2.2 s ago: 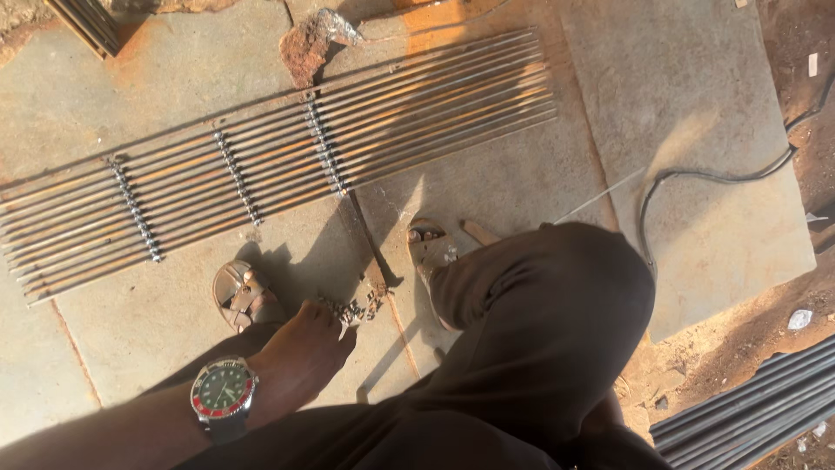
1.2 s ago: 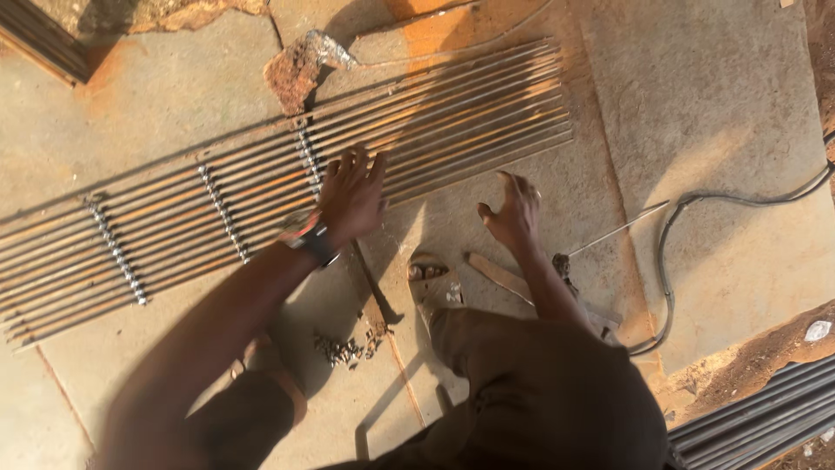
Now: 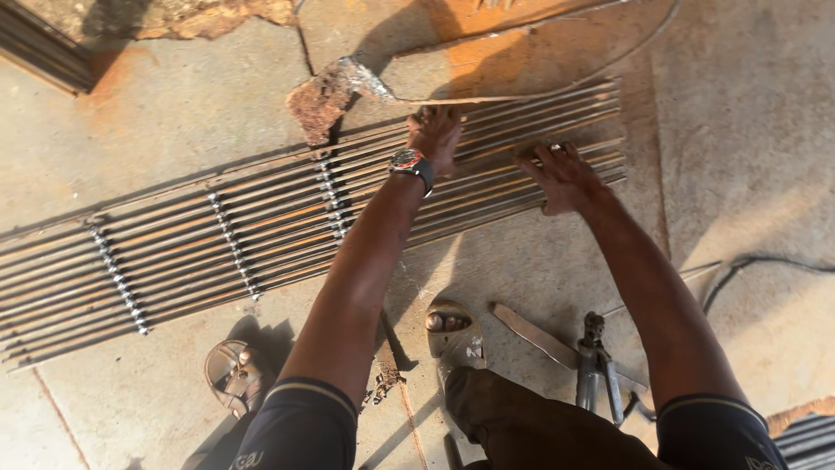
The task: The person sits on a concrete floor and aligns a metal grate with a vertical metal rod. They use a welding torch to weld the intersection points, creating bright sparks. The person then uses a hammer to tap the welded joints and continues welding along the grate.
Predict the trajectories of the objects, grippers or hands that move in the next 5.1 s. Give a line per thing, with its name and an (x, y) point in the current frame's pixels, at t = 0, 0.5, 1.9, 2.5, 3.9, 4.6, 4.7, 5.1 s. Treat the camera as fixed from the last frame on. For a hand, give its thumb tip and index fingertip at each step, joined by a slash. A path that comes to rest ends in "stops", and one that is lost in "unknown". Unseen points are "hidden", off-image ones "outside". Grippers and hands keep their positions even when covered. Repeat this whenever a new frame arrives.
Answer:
long metal rod grate: (287, 226) (291, 223) (180, 269) (178, 273) (197, 266) (189, 266) stops
left hand: (453, 175)/(453, 107) (452, 163)/(464, 105) (352, 185)/(362, 130) (341, 181)/(330, 100) (280, 393)/(263, 357) (253, 378)/(233, 345) (248, 385)/(227, 352) (251, 400)/(227, 368)
right hand: (545, 211)/(510, 153) (549, 208)/(516, 152) (459, 233)/(416, 185) (453, 245)/(414, 187) (408, 138)/(406, 116) (395, 342)/(388, 333) (401, 344)/(387, 332) (404, 350)/(394, 339)

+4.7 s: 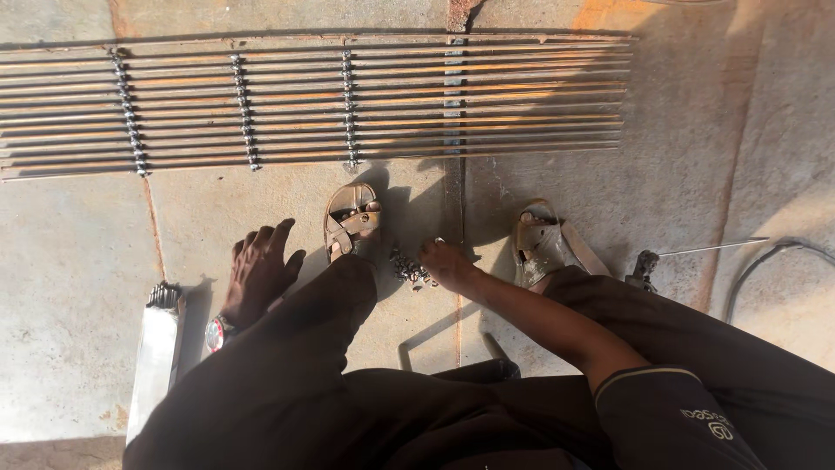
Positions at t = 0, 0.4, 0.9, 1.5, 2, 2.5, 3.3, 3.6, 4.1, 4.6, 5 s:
small metal spacer piece: hidden hidden (431, 203) (469, 87) (460, 73) (463, 66) hidden hidden hidden hidden hidden
small metal spacer piece: hidden hidden hidden hidden hidden hidden hidden hidden (422, 248) (468, 120) (469, 126)
left hand: (301, 255)/(290, 220) (300, 270)/(285, 235) (316, 263)/(303, 231) (319, 279)/(311, 250) (316, 285)/(306, 258) (314, 284)/(304, 257) (318, 269)/(308, 240) stops
right hand: (433, 269)/(422, 255) (433, 276)/(424, 265) (423, 204)/(425, 200) (461, 78)/(462, 66) (453, 70)/(453, 63) (464, 81)/(455, 66) (422, 275)/(401, 254) (417, 299)/(400, 264) (414, 246)/(407, 240) (467, 121)/(469, 109) (466, 130)/(465, 125)

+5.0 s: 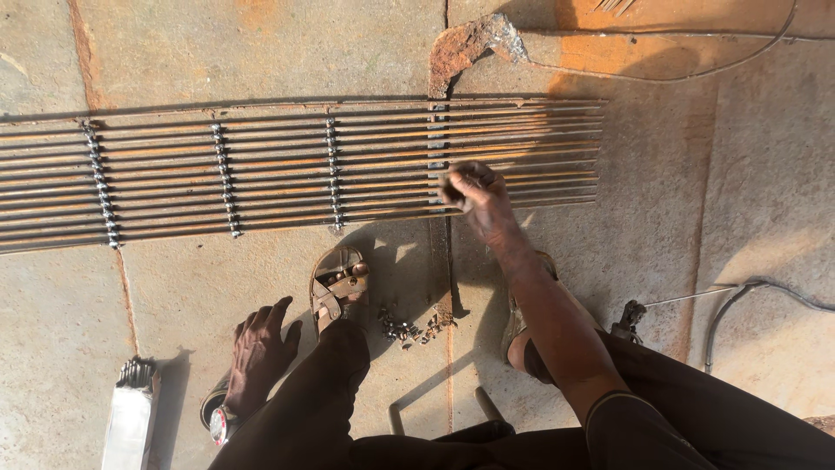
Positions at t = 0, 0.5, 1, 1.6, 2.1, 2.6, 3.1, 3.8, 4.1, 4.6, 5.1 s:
small metal spacer piece: (453, 178) (435, 207) hidden hidden hidden hidden hidden hidden hidden hidden hidden
small metal spacer piece: hidden hidden hidden (433, 243) (456, 140) (440, 127) (437, 128) hidden hidden hidden hidden
left hand: (298, 326)/(288, 296) (297, 323)/(287, 296) (357, 258)/(361, 232) (406, 171)/(413, 122) (419, 164)/(418, 129) (417, 139)/(416, 125) (420, 131)/(417, 131) (414, 135)/(417, 133) (411, 152)/(417, 154) (413, 149)/(412, 144) (414, 148)/(412, 135)
right hand: (450, 181)/(448, 176) (425, 222)/(427, 216) (421, 316)/(408, 296) (423, 241)/(426, 244) (452, 132)/(451, 127) (433, 119)/(429, 116) (439, 116)/(433, 108) (438, 141)/(427, 134) (395, 317)/(388, 309) (400, 322)/(401, 313) (441, 179)/(438, 171)

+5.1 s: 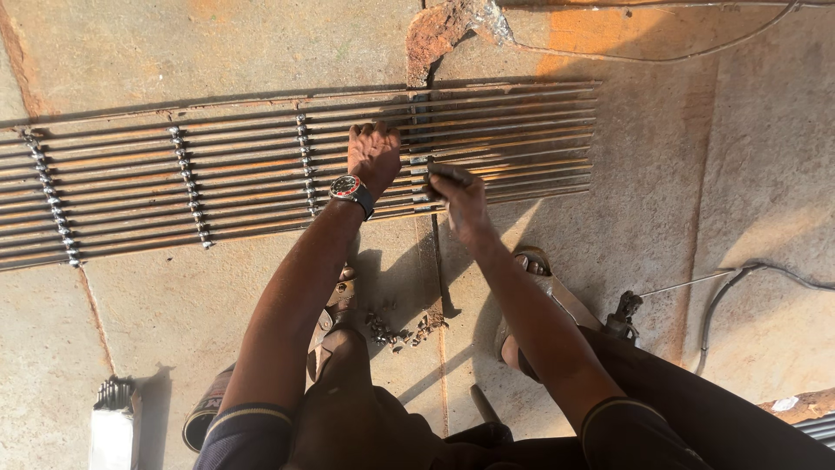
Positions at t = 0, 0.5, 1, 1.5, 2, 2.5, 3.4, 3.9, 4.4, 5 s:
small metal spacer piece: (431, 171) (433, 142) (420, 130) hidden hidden hidden hidden hidden hidden hidden
small metal spacer piece: hidden hidden hidden hidden hidden (407, 278) (425, 138) (423, 141) hidden hidden
left hand: (398, 139)/(395, 124) (396, 140)/(394, 136) (399, 141)/(398, 122) (394, 139)/(396, 124) (397, 150)/(398, 138) (400, 152)/(393, 135) (400, 145)/(396, 131) (398, 148)/(399, 130) (396, 152)/(400, 141) (401, 157)/(400, 141)
right hand: (427, 172)/(423, 163) (429, 129)/(426, 128) (421, 122)/(409, 115) (424, 149)/(411, 147) (388, 319)/(378, 300) (398, 277)/(396, 271) (416, 127)/(412, 132) (426, 134)/(408, 122) (400, 313)/(388, 306) (395, 285)/(388, 282)

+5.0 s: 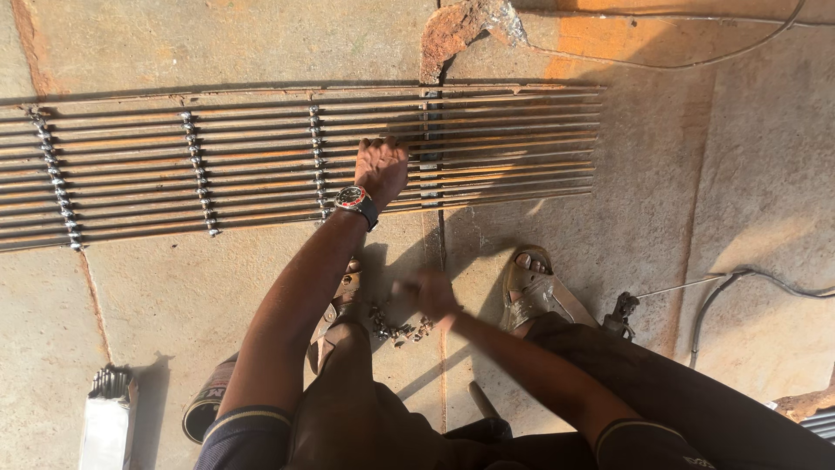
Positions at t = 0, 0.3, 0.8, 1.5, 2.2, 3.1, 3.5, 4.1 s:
small metal spacer piece: (399, 287) (441, 170) (432, 147) (432, 156) hidden hidden hidden hidden
left hand: (405, 155)/(403, 139) (403, 154)/(403, 143) (403, 157)/(403, 138) (398, 161)/(401, 149) (403, 169)/(407, 148) (403, 170)/(407, 154) (402, 169)/(404, 159) (403, 170)/(402, 164)
right hand: (394, 282)/(388, 279) (435, 162)/(434, 159) (423, 135)/(420, 128) (433, 149)/(423, 145) (409, 325)/(384, 312) (428, 165)/(430, 154) (429, 143)/(419, 146) (428, 148)/(421, 143)

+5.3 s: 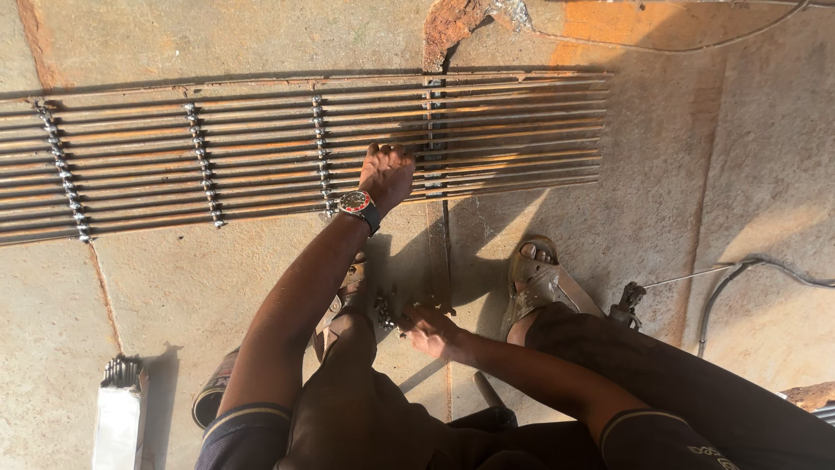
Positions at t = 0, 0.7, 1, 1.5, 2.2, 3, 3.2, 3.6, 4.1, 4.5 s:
small metal spacer piece: hidden (418, 265) (438, 192) (438, 157) (436, 159) hidden hidden hidden hidden hidden
small metal spacer piece: hidden hidden hidden hidden hidden hidden hidden (421, 249) (440, 171) (436, 168)
right hand: (393, 353)/(381, 332) (407, 264)/(405, 262) (429, 185)/(433, 180) (432, 143)/(428, 135) (430, 148)/(423, 143) (398, 336)/(383, 323) (393, 338)/(385, 331) (406, 238)/(410, 245) (436, 154)/(433, 150) (430, 155)/(426, 147)

